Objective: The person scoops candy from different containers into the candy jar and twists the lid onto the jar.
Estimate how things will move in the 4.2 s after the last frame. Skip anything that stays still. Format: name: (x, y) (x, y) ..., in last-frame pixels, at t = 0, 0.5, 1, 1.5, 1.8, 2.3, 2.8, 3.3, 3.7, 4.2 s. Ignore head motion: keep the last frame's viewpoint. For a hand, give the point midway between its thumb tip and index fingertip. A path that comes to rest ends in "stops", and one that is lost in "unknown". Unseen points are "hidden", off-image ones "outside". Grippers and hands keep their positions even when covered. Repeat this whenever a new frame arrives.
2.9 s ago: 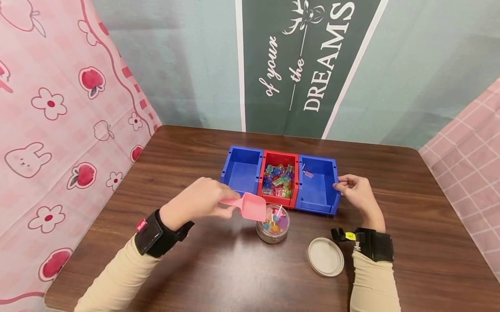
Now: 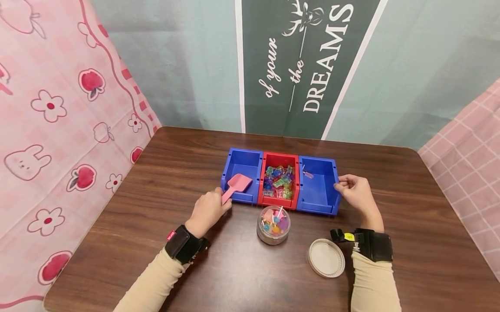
round beige jar lid: (327, 257) (327, 257) (327, 257) (327, 257) (327, 257) (327, 257) (320, 259) (314, 256) (310, 237) (304, 204)
left hand: (228, 203) (242, 212) (271, 223) (278, 227) (280, 227) stops
right hand: (345, 184) (345, 184) (344, 185) (345, 188) (345, 218) (323, 263) (323, 268) (311, 256) (312, 228) (319, 202)

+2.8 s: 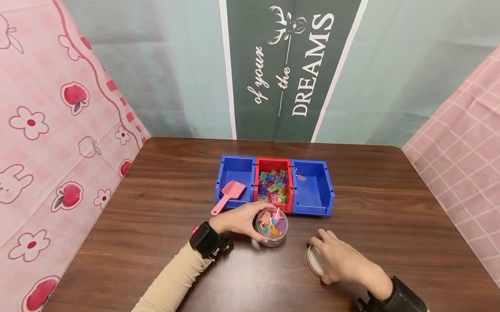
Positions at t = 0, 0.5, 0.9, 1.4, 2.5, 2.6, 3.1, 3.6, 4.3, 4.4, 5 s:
round beige jar lid: (318, 259) (313, 257) (308, 238) (299, 206) (274, 221) stops
right hand: (322, 268) (311, 257) (309, 229) (314, 202) (281, 225) (280, 225) (277, 226) stops

